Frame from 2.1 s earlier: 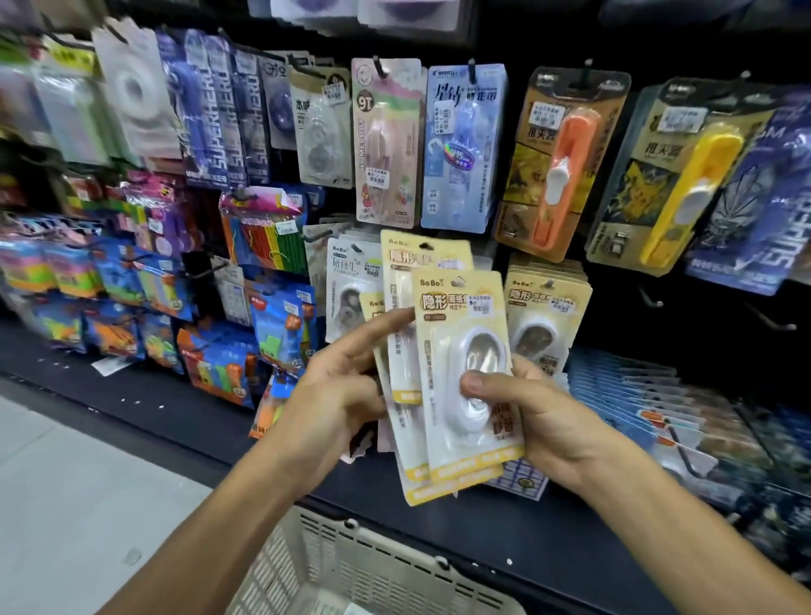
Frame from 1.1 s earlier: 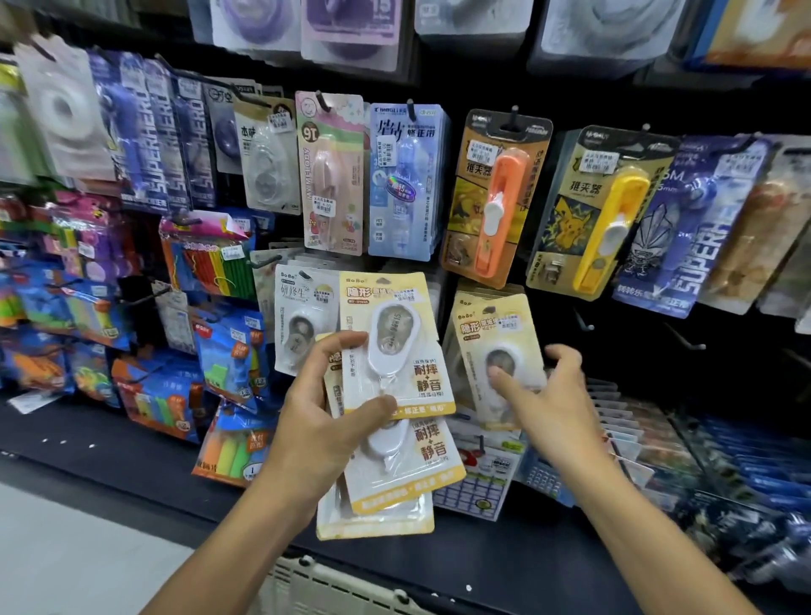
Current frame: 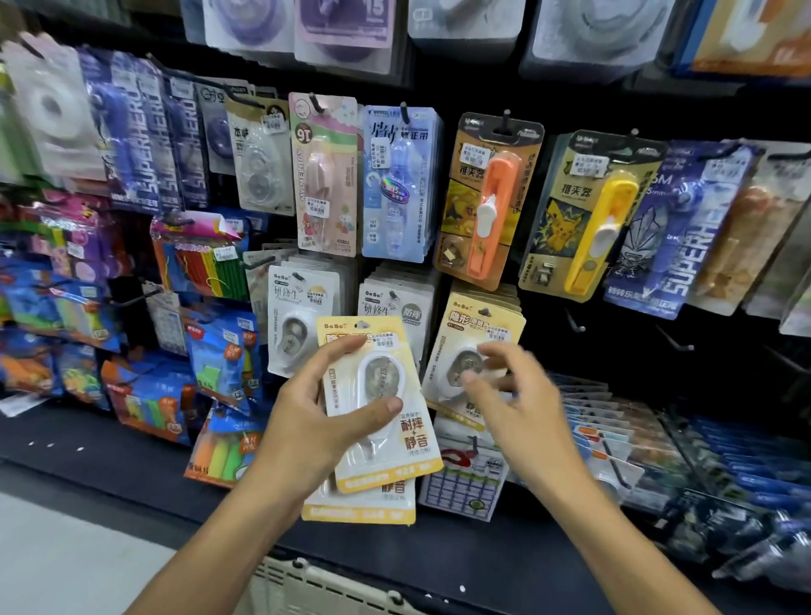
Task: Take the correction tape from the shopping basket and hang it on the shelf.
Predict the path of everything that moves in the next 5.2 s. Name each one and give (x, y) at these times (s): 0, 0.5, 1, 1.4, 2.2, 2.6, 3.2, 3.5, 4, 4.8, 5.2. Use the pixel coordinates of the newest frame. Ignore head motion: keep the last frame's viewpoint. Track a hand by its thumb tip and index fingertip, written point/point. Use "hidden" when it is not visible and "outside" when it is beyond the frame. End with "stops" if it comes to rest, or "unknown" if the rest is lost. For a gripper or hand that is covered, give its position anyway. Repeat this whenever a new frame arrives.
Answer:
yellow correction tape pack: (471, 359) (484, 345) hidden hidden hidden hidden hidden hidden hidden hidden hidden
yellow correction tape pack: (378, 403) (421, 397) (476, 367) (484, 355) hidden hidden hidden hidden hidden hidden hidden
yellow correction tape pack: (360, 476) (357, 445) (352, 408) (400, 386) (477, 360) (479, 333) stops
left hand: (404, 409)/(376, 337) (404, 411)/(376, 325) (357, 387)/(346, 329) (398, 399)/(386, 321) (386, 397)/(380, 356) (373, 402)/(366, 359) outside outside outside outside outside
right hand: (447, 380)/(458, 356) (435, 429)/(434, 372) (493, 388)/(495, 346) (418, 414)/(430, 356) (479, 385)/(491, 336) (479, 354)/(496, 313) outside outside outside outside outside

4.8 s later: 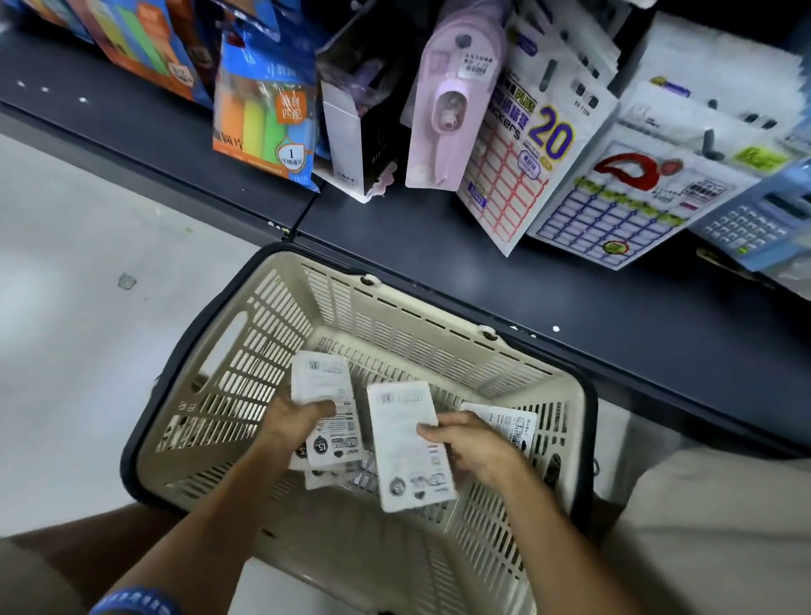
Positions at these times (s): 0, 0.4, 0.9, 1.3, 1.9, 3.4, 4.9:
yellow correction tape pack: (504, 429) (504, 429) (454, 450) (555, 325) hidden hidden hidden
yellow correction tape pack: (411, 445) (376, 424) (370, 396) (350, 277) hidden hidden hidden
yellow correction tape pack: (326, 410) (344, 427) (337, 390) (273, 282) hidden hidden hidden
yellow correction tape pack: (332, 463) (375, 482) (338, 442) (290, 366) hidden hidden hidden
left hand: (339, 417)/(334, 402) (383, 418)/(379, 416) (382, 396)/(373, 376) (371, 286)/(389, 238) unknown
right hand: (414, 433)/(416, 430) (403, 405)/(400, 407) (473, 429)/(465, 425) (628, 260)/(640, 275) unknown

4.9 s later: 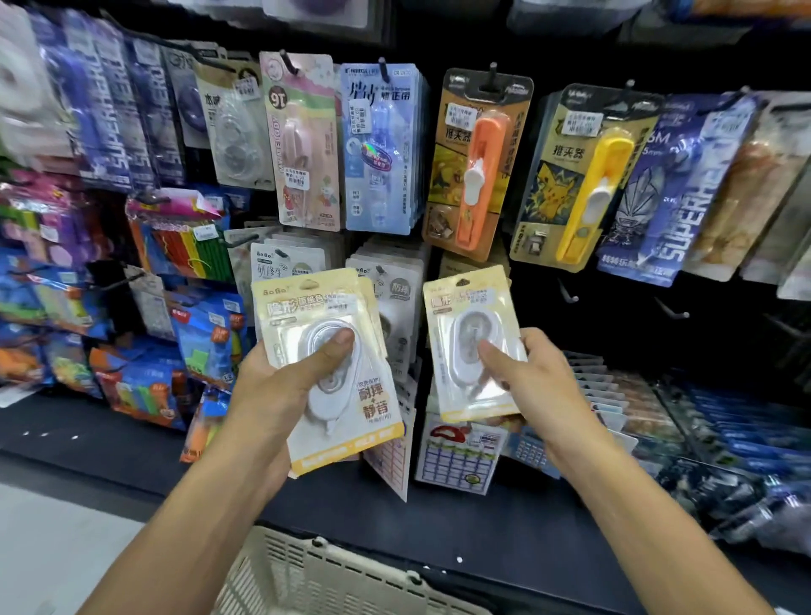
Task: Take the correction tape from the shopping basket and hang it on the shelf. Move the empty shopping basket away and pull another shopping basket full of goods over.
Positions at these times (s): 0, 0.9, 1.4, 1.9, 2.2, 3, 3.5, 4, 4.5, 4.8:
beige shopping basket with black rim: (348, 581) (348, 581) (348, 581) (348, 581) (348, 581) (348, 581) outside (146, 591) stops
yellow correction tape pack: (474, 344) (473, 320) hidden hidden hidden hidden hidden hidden hidden hidden
yellow correction tape pack: (348, 374) (341, 395) (343, 371) (391, 373) (472, 333) stops
yellow correction tape pack: (324, 372) (394, 361) (476, 348) (479, 314) hidden hidden hidden hidden hidden hidden
left hand: (347, 345)/(337, 318) (383, 364)/(365, 325) (347, 343)/(338, 320) (387, 344)/(391, 318) (372, 342)/(366, 312) (349, 388)/(347, 353) (245, 527)/(248, 470) (235, 593)/(245, 520) outside/(540, 569) outside/(634, 596)
right hand: (479, 338)/(487, 345) (400, 387)/(411, 360) (477, 340)/(475, 328) (406, 385)/(426, 344) (475, 338)/(489, 302) (462, 343)/(482, 310) outside outside outside outside

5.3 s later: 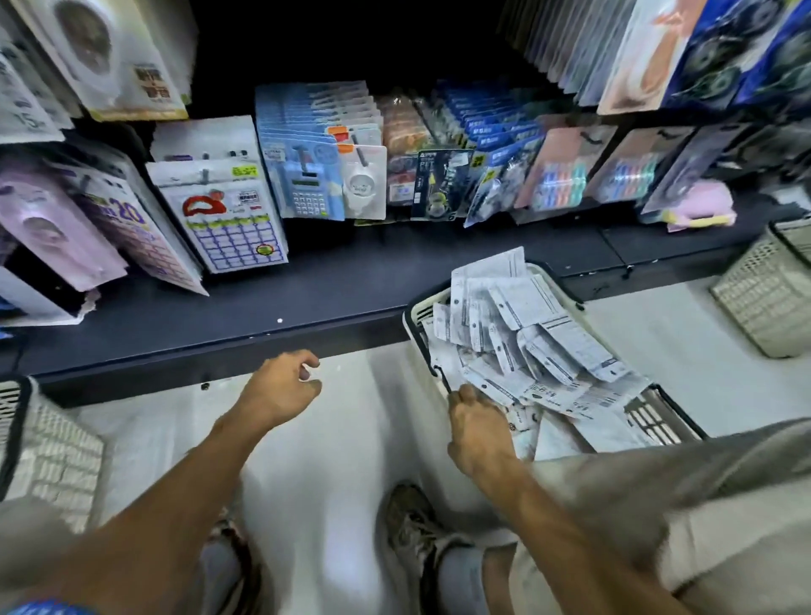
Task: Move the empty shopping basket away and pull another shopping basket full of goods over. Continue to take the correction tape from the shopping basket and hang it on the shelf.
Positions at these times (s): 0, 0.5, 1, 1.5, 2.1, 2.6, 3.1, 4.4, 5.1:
beige shopping basket full of white packs: (545, 374) (483, 410) (435, 401) (320, 409) (274, 396) stops
white correction tape pack: hidden hidden hidden hidden hidden (259, 380) (192, 99) outside outside
white correction tape pack: hidden hidden hidden hidden hidden hidden (238, 170) outside outside
white correction tape pack: hidden hidden hidden hidden hidden hidden (159, 173) outside outside
left hand: (315, 382)/(317, 366) (358, 382)/(349, 365) (306, 431)/(294, 423) (186, 411)/(146, 396) (188, 363)/(195, 336) (224, 252)/(236, 266) (164, 120)/(170, 85) outside outside
right hand: (462, 435)/(456, 402) (472, 509)/(455, 496) (522, 406)/(530, 382) (445, 377)/(456, 360) (284, 427)/(296, 363) (287, 334)/(297, 327) (203, 8)/(192, 50) outside outside

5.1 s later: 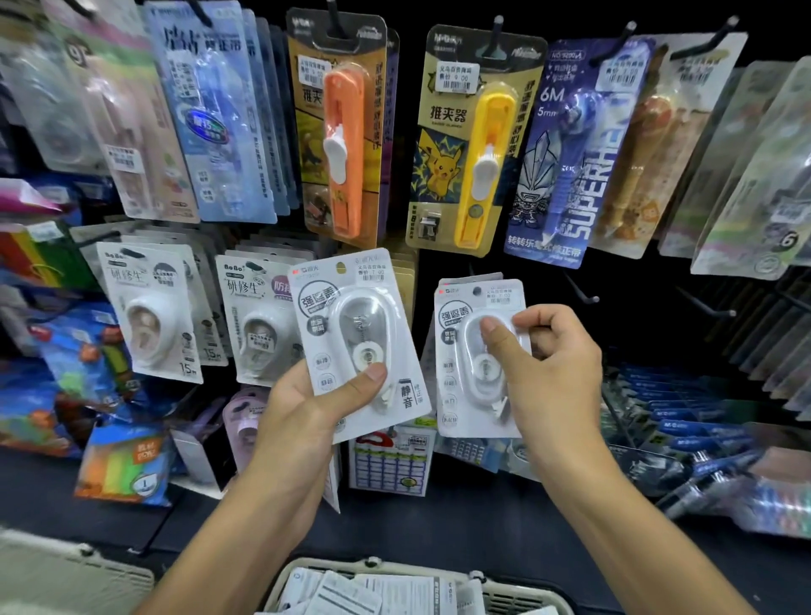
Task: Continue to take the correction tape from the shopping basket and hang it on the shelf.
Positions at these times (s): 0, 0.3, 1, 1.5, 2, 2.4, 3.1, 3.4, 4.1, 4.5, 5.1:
white correction tape pack: (360, 345) (428, 354) (468, 317) stops
left hand: (382, 379)/(381, 341) (452, 390)/(434, 334) (371, 472)/(370, 436) outside outside outside outside outside outside outside outside
right hand: (490, 315)/(510, 325) (439, 353)/(467, 331) (459, 456)/(456, 443) outside outside outside outside/(422, 614) outside outside outside outside

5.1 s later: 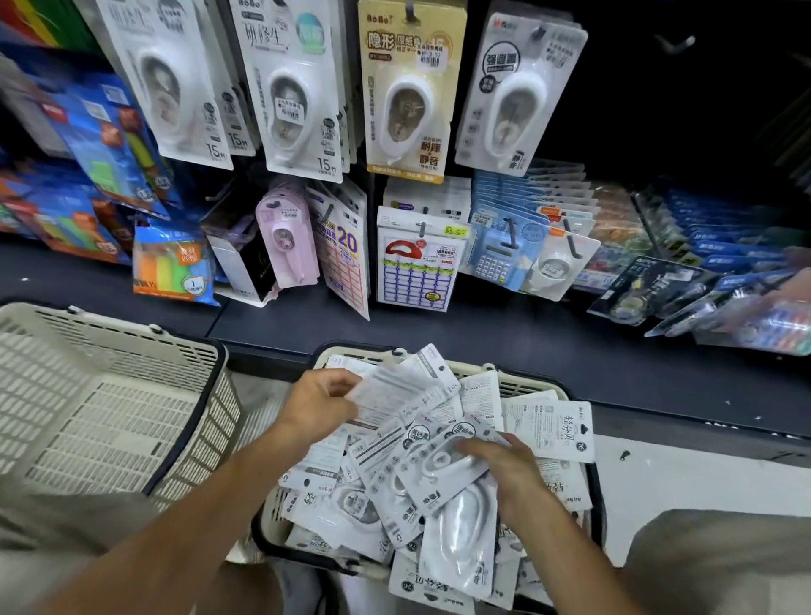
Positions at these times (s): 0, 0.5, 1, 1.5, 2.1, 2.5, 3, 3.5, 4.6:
white correction tape pack: (450, 462) (376, 463) (382, 436) (404, 383) (404, 238) (452, 157) (449, 93) (349, 77) (408, 76)
white correction tape pack: (460, 533) (403, 530) (413, 509) (436, 461) (509, 289) (565, 172) (555, 76) (569, 95) hidden
white correction tape pack: hidden (331, 467) (301, 453) (357, 473) (407, 347) (486, 287) (451, 232) (407, 191) (415, 198)
white correction tape pack: (395, 479) (373, 482) (350, 485) (376, 451) (439, 314) (503, 241) (506, 163) (405, 38) (537, 102)
left hand: (356, 417)/(369, 396) (321, 425)/(357, 419) (317, 420)/(325, 402) (412, 395)/(413, 382) (420, 258)/(414, 250) (477, 204)/(474, 187) (485, 147)/(469, 138) (409, 99)/(400, 78) (440, 95)/(427, 105)
right hand: (442, 450)/(471, 432) (369, 454)/(381, 436) (394, 425)/(395, 419) (414, 358)/(430, 329) (507, 280)/(503, 275) (547, 155)/(550, 131) (563, 47)/(540, 49) (582, 67)/(574, 66) (580, 124)/(571, 139)

